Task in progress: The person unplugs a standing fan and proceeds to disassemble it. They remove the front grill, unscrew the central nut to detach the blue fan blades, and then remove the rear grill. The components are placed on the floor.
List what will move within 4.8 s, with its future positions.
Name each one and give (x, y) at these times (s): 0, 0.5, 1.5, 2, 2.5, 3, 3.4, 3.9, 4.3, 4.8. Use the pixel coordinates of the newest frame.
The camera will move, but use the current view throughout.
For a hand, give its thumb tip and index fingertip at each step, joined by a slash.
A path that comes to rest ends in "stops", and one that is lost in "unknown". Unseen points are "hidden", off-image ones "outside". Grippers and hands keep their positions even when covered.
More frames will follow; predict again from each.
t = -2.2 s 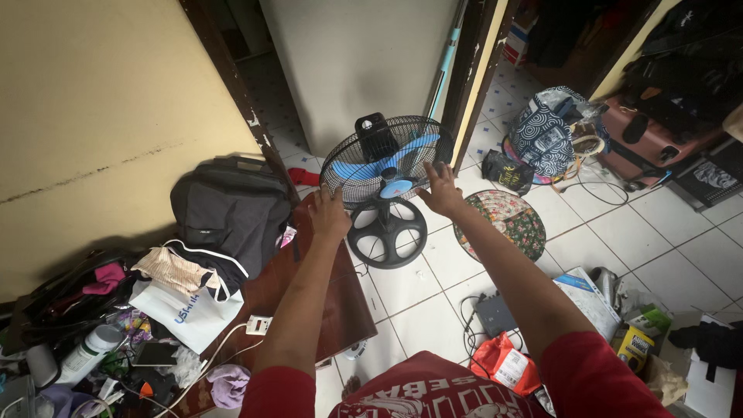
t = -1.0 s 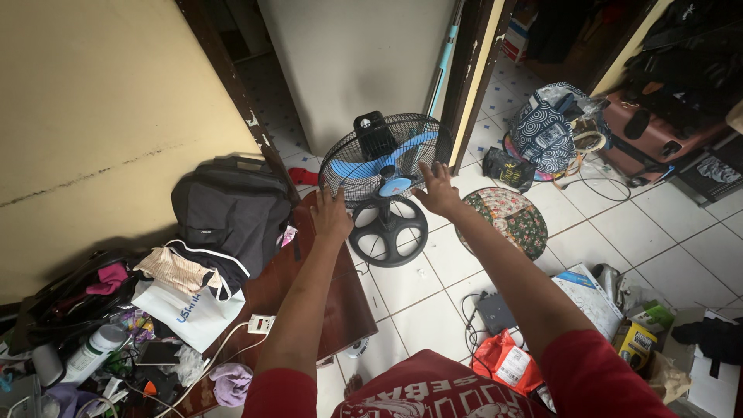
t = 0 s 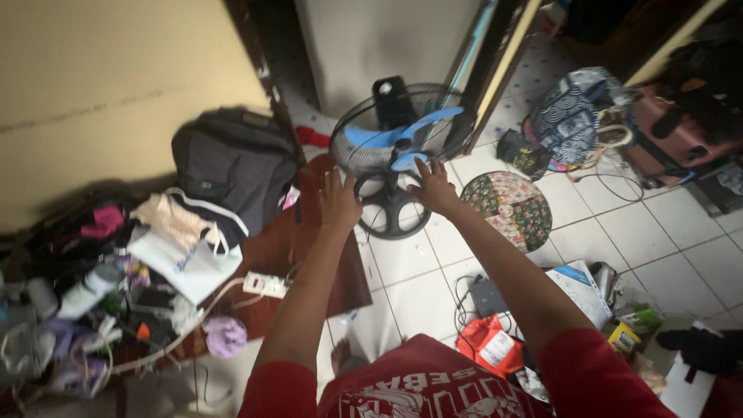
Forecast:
black fan plug with cord: hidden hidden (324, 302) (321, 298) (313, 290) (372, 259) (433, 236) (428, 216) (425, 212) (411, 233)
left hand: (358, 199)/(349, 172) (311, 285)/(290, 264) (292, 291)/(294, 278) (299, 288)/(299, 281) (298, 286)/(297, 279) (313, 282)/(304, 272) (370, 240)/(361, 228) (393, 195)/(368, 186) (386, 185)/(360, 174) (332, 199)/(321, 186)
right hand: (408, 190)/(418, 158) (361, 250)/(358, 226) (306, 296)/(312, 293) (305, 287)/(303, 283) (297, 282)/(301, 275) (352, 247)/(354, 239) (426, 222)/(427, 218) (426, 207)/(426, 207) (421, 211)/(425, 211) (463, 170)/(463, 174)

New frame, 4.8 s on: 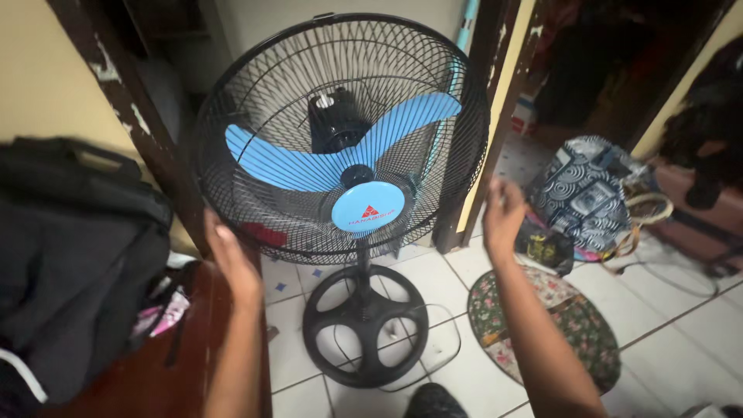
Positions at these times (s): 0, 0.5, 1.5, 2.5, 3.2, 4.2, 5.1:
front fan grill with blue badge: (365, 195) (365, 195) (365, 195) (365, 195) (375, 180) (378, 169) (362, 172)
black standing fan with rear grill: (342, 134) (342, 134) (342, 134) (342, 134) (367, 126) (364, 108) (350, 111)
left hand: (223, 231)/(211, 210) (395, 70)/outside (372, 69)/(318, 6) (403, 58)/outside (519, 108)/(516, 33) (531, 82)/(508, 29) (534, 67)/(506, 25)
right hand: (493, 184)/(492, 195) outside (530, 88)/(531, 116) (529, 98)/(526, 112) (523, 90)/(516, 100) (522, 98)/(515, 120) (449, 203)/(426, 200)

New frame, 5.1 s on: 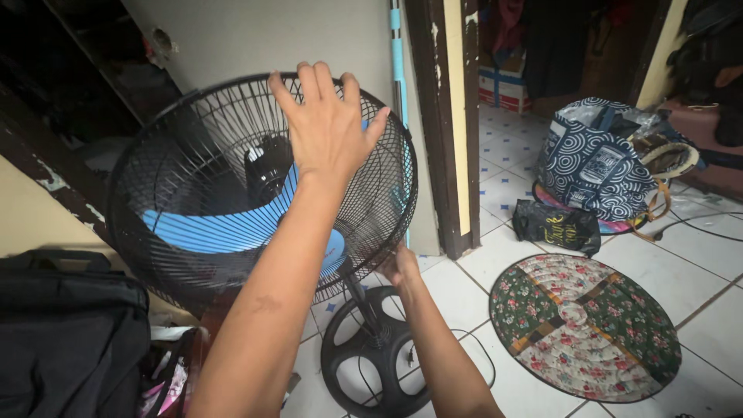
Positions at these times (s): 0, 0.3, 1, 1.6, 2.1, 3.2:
front fan grill with blue badge: (296, 232) (294, 233) (290, 239) (210, 319) (191, 318) (253, 291)
black standing fan with rear grill: (275, 174) (268, 176) (250, 186) (163, 264) (145, 257) (229, 229)
left hand: (382, 109)/(339, 79) (384, 104)/(337, 75) (374, 115)/(338, 72) (151, 282)/(155, 270) (149, 278)/(142, 279) (261, 193)/(197, 120)
right hand: (399, 236)/(378, 239) (401, 279)/(381, 277) (417, 227)/(402, 223) (233, 139)/(240, 127) (217, 118)/(232, 111) (409, 102)/(412, 118)

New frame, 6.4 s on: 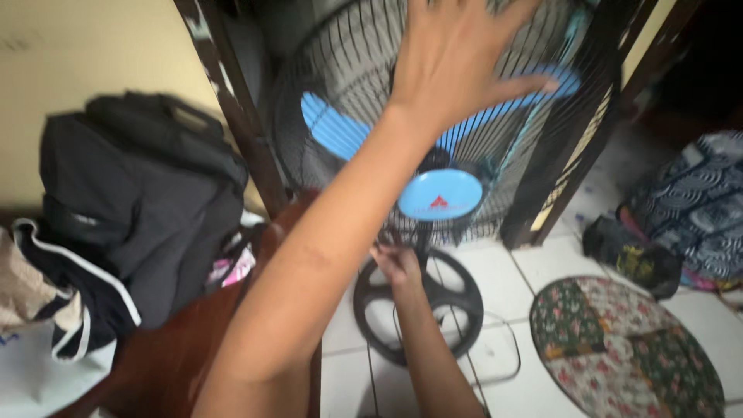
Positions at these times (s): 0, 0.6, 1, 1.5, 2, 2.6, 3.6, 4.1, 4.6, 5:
front fan grill with blue badge: (440, 180) (471, 175) (489, 149) (551, 229) outside (566, 369) (542, 397) stops
black standing fan with rear grill: (424, 110) (423, 101) (423, 101) (423, 101) (423, 101) (423, 101) (423, 101) (423, 101) (426, 95) (429, 93)
blue fan blades: (432, 142) (432, 142) (432, 142) (432, 142) (432, 142) (432, 142) (432, 142) (442, 133) stops
black central blade nut: (435, 159) (435, 159) (435, 159) (435, 159) (435, 159) (435, 159) (435, 159) (447, 148) (447, 148) (454, 149)
left hand: (549, 80)/outside (370, 24)/outside (388, 16)/outside (349, 161)/(322, 119) (438, 292)/(458, 293) (451, 334)/(451, 331) (331, 183)/(258, 172) (414, 153)/(403, 124) (419, 153)/(405, 134) (426, 154)/(409, 133)
right hand: (384, 249)/(383, 227) (402, 257)/(397, 232) (399, 256)/(395, 228) (604, 340)/(593, 306) outside outside/(544, 411) (457, 194)/(471, 176) (422, 151)/(462, 176) (423, 166)/(465, 166) (445, 138)/(453, 173)

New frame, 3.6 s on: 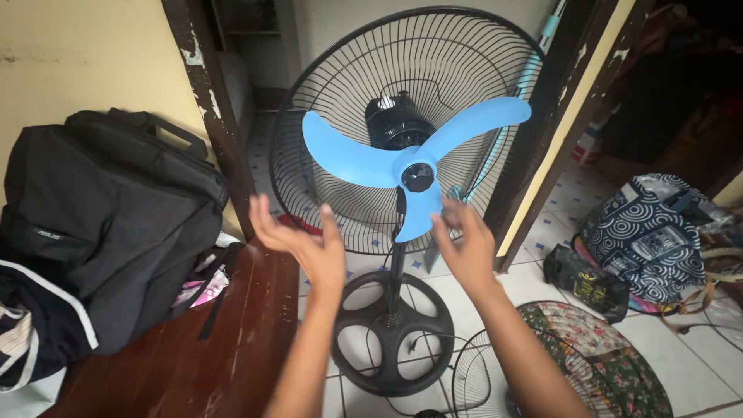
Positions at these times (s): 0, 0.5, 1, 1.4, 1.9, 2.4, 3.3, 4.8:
black standing fan with rear grill: (402, 130) (402, 130) (406, 136) (408, 135) (410, 138) (407, 146) (406, 137) (406, 144)
blue fan blades: (414, 166) (421, 168) (421, 170) (425, 169) (427, 169) (431, 164) (432, 152) (448, 153)
black central blade nut: (418, 176) (425, 180) (426, 181) (431, 180) (433, 178) (448, 175) (451, 158) (463, 163)
left hand: (328, 206)/(269, 195) (398, 184)/(388, 160) (401, 184)/(389, 168) (407, 185)/(393, 168) (408, 184)/(393, 166) (416, 185)/(406, 160) (422, 175)/(407, 155) (447, 159)/(427, 162)
right hand: (434, 218)/(445, 202) (404, 182)/(438, 205) (405, 195)/(441, 196) (424, 171)/(431, 201) (425, 171)/(439, 199) (443, 160)/(448, 180) (447, 142)/(453, 161) (464, 148)/(460, 161)

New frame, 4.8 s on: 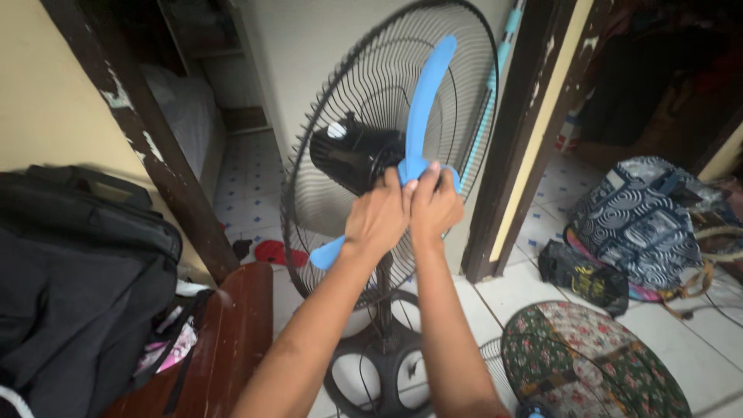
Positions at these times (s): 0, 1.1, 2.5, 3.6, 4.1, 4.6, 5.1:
right hand: (432, 165)/(430, 178) (425, 178)/(434, 188) (438, 170)/(433, 179) (429, 177)/(433, 189) (417, 183)/(436, 187) (432, 178)/(440, 189) (426, 196)/(437, 197)

